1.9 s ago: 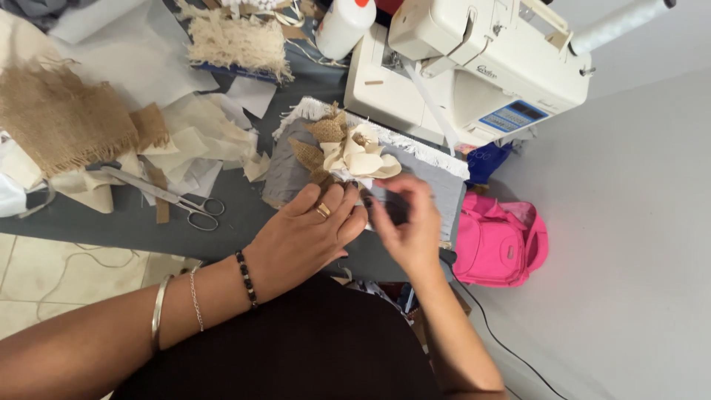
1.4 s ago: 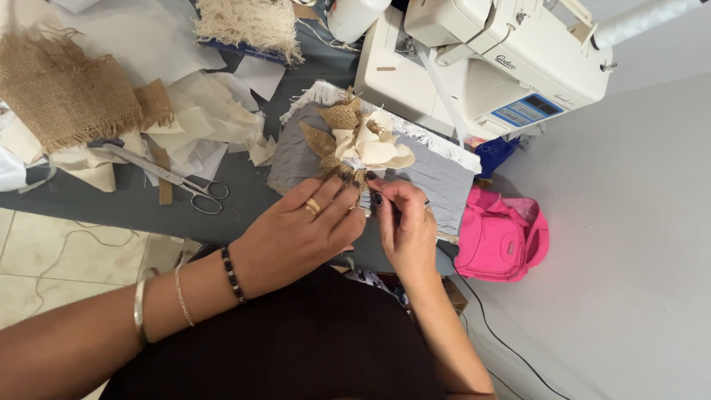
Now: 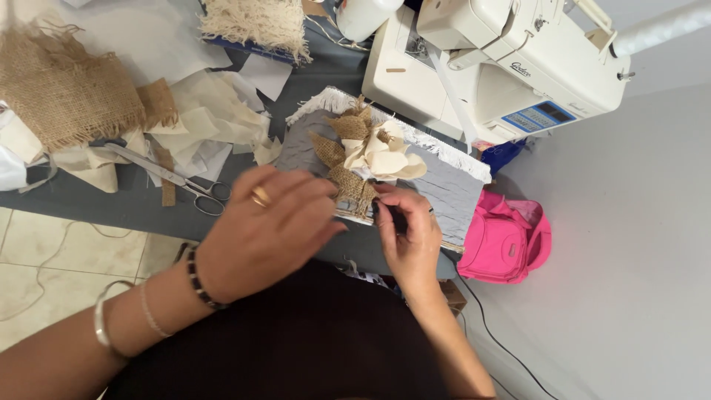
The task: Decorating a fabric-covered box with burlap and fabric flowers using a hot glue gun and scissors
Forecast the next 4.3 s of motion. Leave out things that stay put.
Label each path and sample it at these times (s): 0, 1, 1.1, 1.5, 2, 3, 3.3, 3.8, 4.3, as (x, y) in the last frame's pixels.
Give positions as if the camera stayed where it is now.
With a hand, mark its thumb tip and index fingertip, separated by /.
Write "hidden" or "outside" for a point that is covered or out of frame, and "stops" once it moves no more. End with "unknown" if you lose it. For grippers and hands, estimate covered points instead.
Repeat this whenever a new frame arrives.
gray fabric-covered box with flower: (380, 170) (368, 170) (368, 169) (368, 173) (388, 172) (390, 185) stops
left hand: (345, 223)/(328, 214) (331, 218)/(330, 170) (328, 215)/(329, 173) (333, 223)/(330, 172) (342, 207)/(338, 171) (338, 158)/(366, 124) (335, 158)/(368, 125) (332, 139)/(362, 122) (342, 148)/(368, 127)
right hand: (381, 205)/(387, 199) (327, 224)/(352, 199) (329, 220)/(354, 199) (343, 221)/(355, 206) (420, 234)/(425, 243) (374, 228)/(394, 204) (373, 229)/(395, 206) (387, 181)/(418, 151) (383, 182)/(412, 155)

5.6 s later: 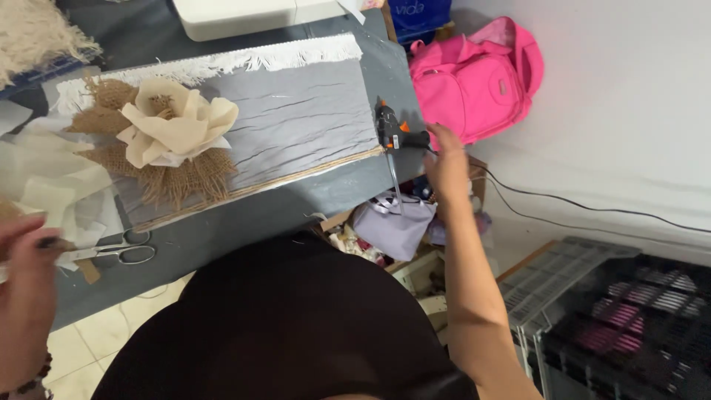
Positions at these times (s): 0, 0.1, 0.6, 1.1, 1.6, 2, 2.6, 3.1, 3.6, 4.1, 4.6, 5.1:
gray fabric-covered box with flower: (231, 131) (231, 131) (236, 121) (273, 145) (405, 125) (448, 143) (457, 140) (452, 142) (455, 137) (451, 139) (447, 142) (443, 142)
black and orange hot glue gun: (392, 129) (392, 129) (453, 127) (433, 151) (536, 132) (592, 176) (442, 207) (475, 202) (470, 179) (494, 188) (448, 199) (448, 198)
left hand: (43, 244)/(51, 228) (103, 233)/(48, 186) (166, 224)/(137, 137) (209, 254)/(174, 177) (337, 228)/(302, 138) (395, 174)/(391, 180) (407, 145)/(400, 152) (412, 152)/(420, 158) (406, 142)/(407, 158) (405, 141)/(425, 155) (401, 151)/(393, 167) (391, 152)/(390, 163)
right hand: (431, 158)/(426, 124) (418, 152)/(411, 113) (433, 162)/(458, 124) (408, 170)/(418, 143) (507, 140)/(508, 134) (542, 181)/(561, 155) (443, 232)/(440, 207) (467, 225)/(460, 222) (466, 199)/(452, 214) (489, 211)/(471, 216) (445, 220)/(435, 228) (445, 220)/(436, 224)

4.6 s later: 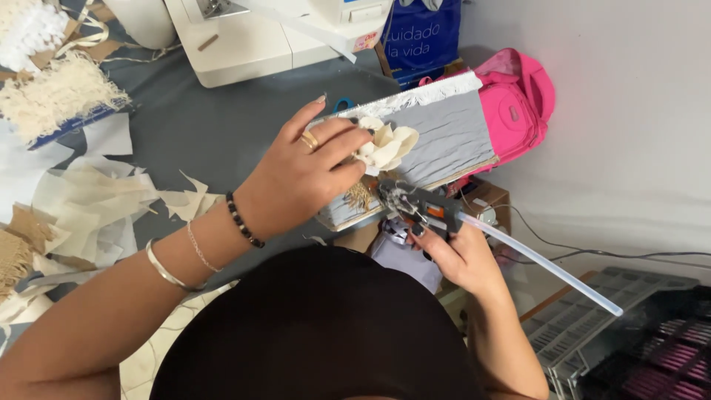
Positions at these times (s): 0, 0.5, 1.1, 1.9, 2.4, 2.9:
gray fabric-covered box with flower: (400, 144) (398, 145) (406, 141) (393, 150) (393, 159) (306, 125)
black and orange hot glue gun: (420, 207) (419, 205) (481, 212) (535, 144) (526, 105) (455, 131)
left hand: (357, 155)/(351, 172) (350, 158)/(351, 169) (381, 155)/(384, 151) (314, 186)/(285, 127) (348, 225)/(307, 163) (265, 243)/(216, 170)
right hand: (417, 228)/(412, 239) (417, 227)/(412, 234) (465, 234)/(452, 216) (499, 141)/(512, 139) (499, 108)/(492, 106) (451, 125)/(432, 123)

